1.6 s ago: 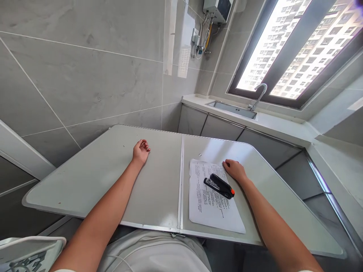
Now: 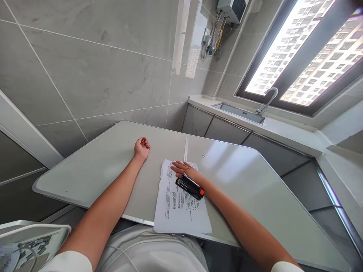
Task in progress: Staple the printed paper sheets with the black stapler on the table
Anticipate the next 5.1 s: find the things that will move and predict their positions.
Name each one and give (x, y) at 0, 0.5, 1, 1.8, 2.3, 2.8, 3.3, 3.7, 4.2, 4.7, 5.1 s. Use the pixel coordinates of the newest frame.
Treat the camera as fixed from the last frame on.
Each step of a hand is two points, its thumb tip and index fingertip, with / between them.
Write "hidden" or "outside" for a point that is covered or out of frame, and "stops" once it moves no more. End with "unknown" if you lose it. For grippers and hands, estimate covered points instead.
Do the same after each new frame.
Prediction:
black stapler: (190, 187) (164, 174) (164, 174) (164, 174) (164, 174) (164, 174) (164, 174) (164, 174) (164, 174) (164, 174) (186, 172)
printed paper sheets: (182, 199) (154, 184) (155, 184) (155, 184) (155, 184) (155, 184) (155, 184) (157, 183) (172, 182) (185, 183) (184, 185)
small strip of staples: (202, 157) (202, 157) (200, 157) (177, 148) (165, 143) stops
left hand: (144, 138)/(144, 140) (129, 134)/(126, 142) (132, 135)/(129, 142) (133, 136)/(131, 142) (139, 136)/(137, 142) (162, 151)/(164, 151) (163, 151)/(163, 154) (162, 151)/(163, 152) (163, 151)/(166, 150) (170, 163)/(172, 164) (170, 166)/(171, 167)
right hand: (176, 175)/(170, 168) (156, 163)/(152, 158) (201, 157)/(200, 154) (164, 144)/(165, 141) (195, 152)/(193, 153) (209, 164)/(209, 166) (182, 168)/(183, 170) (178, 173)/(176, 173) (192, 173)/(188, 174) (196, 171)/(195, 169) (189, 176)/(187, 170)

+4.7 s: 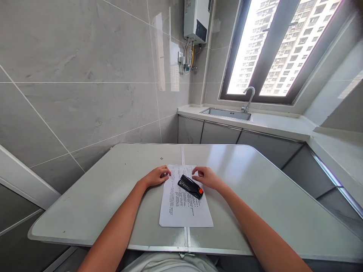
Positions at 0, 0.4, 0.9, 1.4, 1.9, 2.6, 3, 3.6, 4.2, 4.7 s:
black stapler: (191, 187) (185, 184) (182, 176) (186, 175) (186, 176) (188, 172) (183, 171) (189, 171) (185, 177) (182, 174)
left hand: (169, 178)/(172, 178) (169, 181)/(170, 181) (167, 181)/(170, 176) (175, 182)/(175, 177) (176, 182)/(175, 179) (174, 174)/(171, 161) (169, 164)/(173, 165) (164, 162)/(166, 162) (171, 169)/(178, 172) (179, 188)/(177, 190)
right hand: (195, 181)/(194, 179) (189, 187)/(187, 181) (185, 179)/(183, 171) (195, 171)/(195, 176) (197, 174)/(199, 179) (191, 175)/(190, 171) (190, 176)/(182, 175) (190, 174)/(189, 170) (186, 176)/(185, 171) (182, 183)/(176, 185)

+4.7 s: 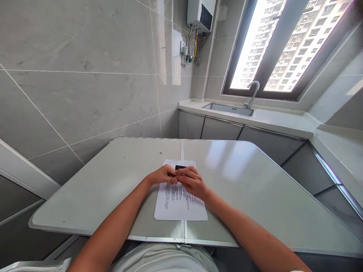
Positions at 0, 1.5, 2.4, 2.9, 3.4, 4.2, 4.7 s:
left hand: (178, 182)/(176, 184) (162, 161)/(163, 158) (163, 155)/(165, 158) (172, 161)/(174, 159) (176, 172)/(177, 171) (175, 171)/(176, 172) (170, 171)/(171, 171)
right hand: (181, 178)/(175, 179) (207, 163)/(202, 161) (197, 162)/(193, 161) (187, 171)/(184, 164) stops

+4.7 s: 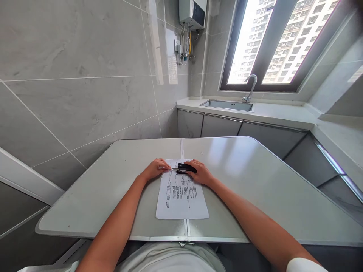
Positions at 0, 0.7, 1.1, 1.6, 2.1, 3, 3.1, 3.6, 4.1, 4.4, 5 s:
black stapler: (186, 168) (185, 175) (202, 157) (203, 169) (198, 170) (197, 172) (197, 172) (196, 172) (194, 173) (192, 174) (205, 162)
left hand: (170, 170)/(172, 170) (176, 174)/(177, 170) (178, 177)/(181, 168) (175, 172)/(176, 166) (181, 182)/(188, 177) (180, 183)/(190, 180) (180, 183)/(190, 181) (181, 183)/(190, 181) (181, 183)/(190, 181) (181, 183)/(191, 180) (181, 180)/(186, 178)
right hand: (187, 171)/(184, 164) (184, 177)/(182, 170) (202, 160)/(202, 155) (206, 173)/(200, 168) (199, 176)/(191, 167) (195, 175)/(188, 169) (195, 175)/(188, 169) (196, 176)/(188, 170) (196, 176)/(189, 172) (195, 176)/(190, 175) (207, 165)/(208, 164)

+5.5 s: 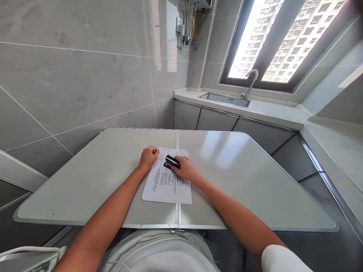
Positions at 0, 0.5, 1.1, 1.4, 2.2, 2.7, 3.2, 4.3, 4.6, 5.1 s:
black stapler: (172, 162) (205, 168) (208, 169) (208, 169) (196, 181) (171, 175) (157, 175) stops
printed paper sheets: (168, 177) (204, 181) (204, 181) (204, 181) (192, 196) (162, 190) (150, 188) stops
left hand: (159, 149)/(157, 156) (160, 152)/(158, 158) (154, 147)/(155, 153) (147, 143)/(148, 147) (142, 142)/(147, 147) (136, 141)/(135, 148) (128, 140)/(128, 148) (145, 145)/(145, 150) (156, 154)/(155, 155) (158, 156)/(159, 155)
right hand: (173, 168)/(176, 166) (206, 175)/(204, 170) (215, 149)/(219, 156) (216, 151)/(218, 156) (179, 173)/(171, 169) (158, 167)/(151, 165) (167, 155)/(164, 151) (158, 147)/(157, 148) (185, 145)/(183, 145) (201, 157)/(199, 158)

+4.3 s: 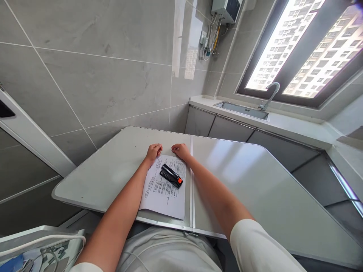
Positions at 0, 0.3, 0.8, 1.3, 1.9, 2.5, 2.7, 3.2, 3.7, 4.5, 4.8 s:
black stapler: (171, 175) (171, 175) (171, 175) (171, 175) (171, 175) (171, 175) (171, 175) (171, 175) (193, 165) stops
printed paper sheets: (164, 187) (164, 187) (164, 187) (168, 187) (181, 185) (192, 185) (198, 187) (211, 183) stops
left hand: (163, 145)/(161, 150) (171, 155)/(171, 156) (172, 158)/(173, 157) (173, 153)/(173, 156) (178, 160)/(181, 161) (179, 168)/(181, 166) (181, 169)/(181, 168) (182, 170)/(183, 169) (183, 176)/(184, 165) (184, 172)/(180, 167) (184, 172)/(179, 167)
right hand: (173, 149)/(172, 150) (199, 150)/(197, 150) (215, 164)/(213, 165) (186, 170)/(188, 168) (199, 173)/(195, 175) (200, 175)/(200, 172) (203, 176)/(203, 173) (201, 168)/(204, 169) (197, 170)/(194, 162) (197, 168)/(203, 168) (194, 170)/(194, 161)

